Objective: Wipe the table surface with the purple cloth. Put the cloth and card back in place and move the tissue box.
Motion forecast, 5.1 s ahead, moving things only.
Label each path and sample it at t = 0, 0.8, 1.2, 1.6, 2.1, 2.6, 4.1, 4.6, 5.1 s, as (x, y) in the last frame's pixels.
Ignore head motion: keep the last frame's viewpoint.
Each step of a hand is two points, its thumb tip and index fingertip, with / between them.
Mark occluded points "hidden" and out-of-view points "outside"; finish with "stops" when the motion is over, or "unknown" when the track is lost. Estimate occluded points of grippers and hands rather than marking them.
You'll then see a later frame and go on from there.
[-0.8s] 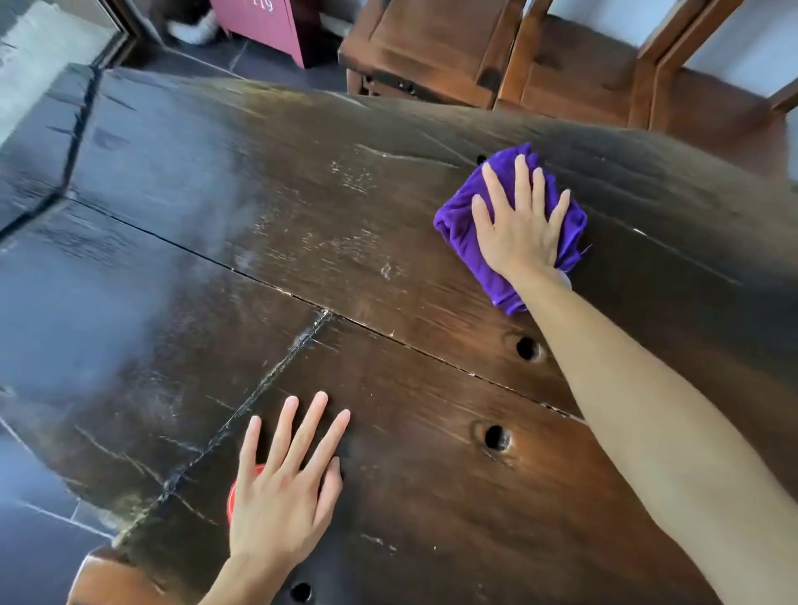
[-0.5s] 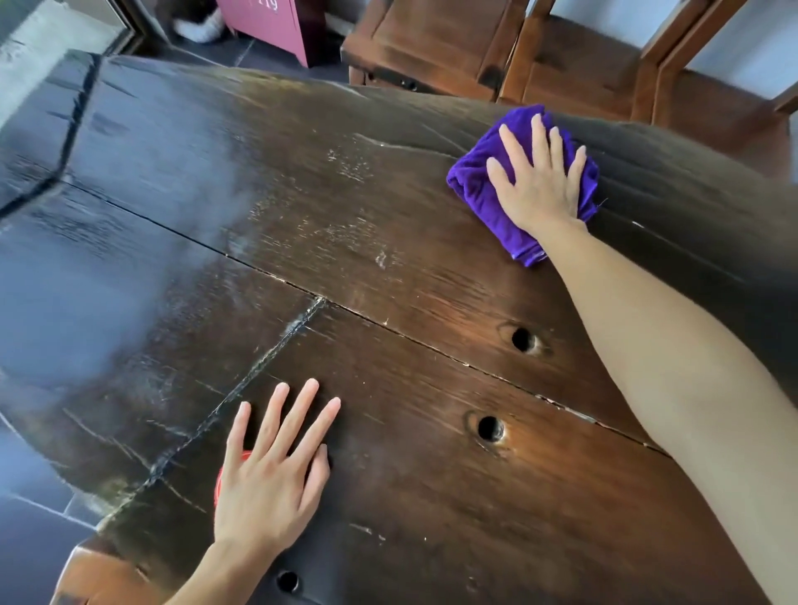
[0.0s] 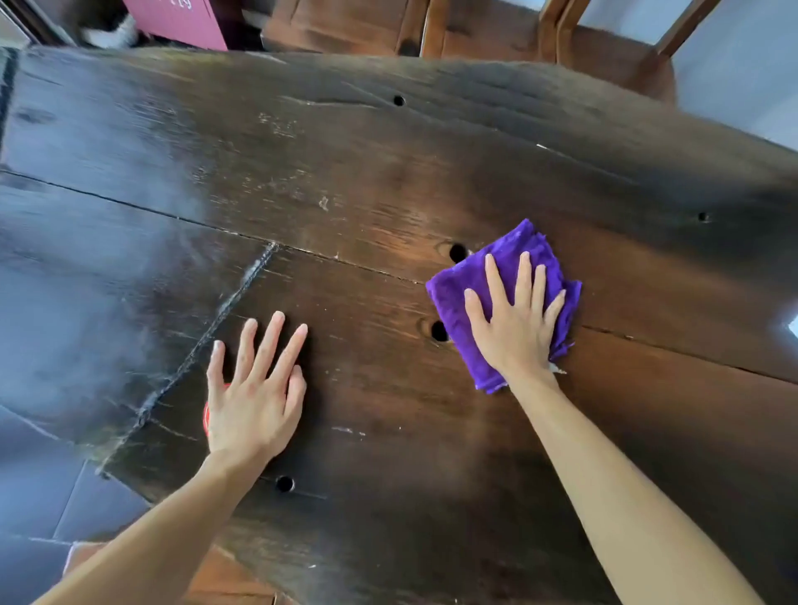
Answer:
purple cloth: (504, 303) (481, 593) (480, 598) (473, 601) outside outside (797, 206) (795, 212) (797, 214)
white-framed card with red center: (794, 327) (794, 327) (794, 327) (794, 327) (794, 327) (794, 327) (794, 327) (794, 327) outside
left hand: (291, 372)/(295, 328) (343, 498)/(353, 479) (426, 552)/(408, 549) (447, 565)/(434, 579) (472, 585)/(481, 566) outside/(773, 466) (764, 198)/(740, 195) (752, 215)/(738, 207) outside/(790, 313)
right hand: (474, 297)/(496, 263) (477, 558)/(505, 533) (545, 587)/(567, 592) (500, 590)/outside outside/(596, 597) outside outside outside outside

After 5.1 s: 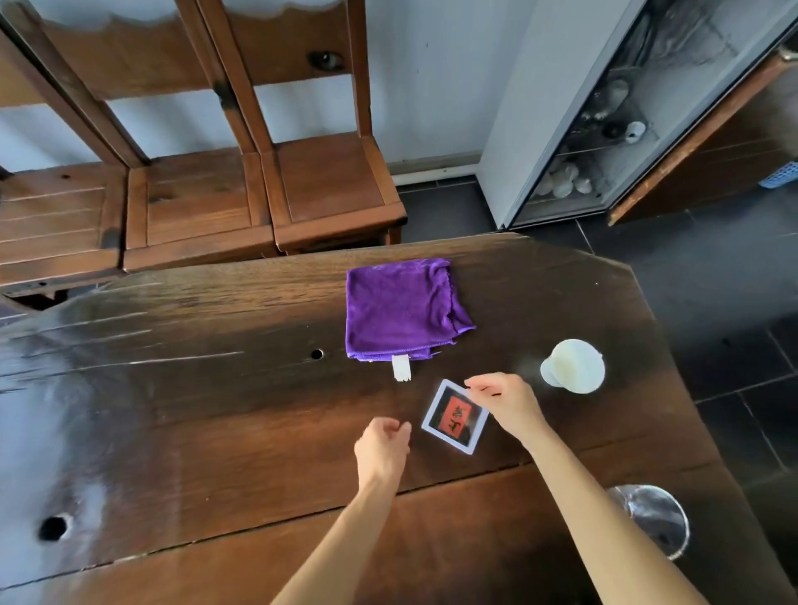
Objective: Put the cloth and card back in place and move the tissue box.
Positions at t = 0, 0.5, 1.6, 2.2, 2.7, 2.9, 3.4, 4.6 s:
left hand: (402, 421)/(399, 426) (422, 423)/(425, 424) outside/(416, 588) outside outside outside outside outside
right hand: (469, 392)/(468, 384) (477, 407)/(478, 400) outside/(583, 554) outside outside outside outside outside

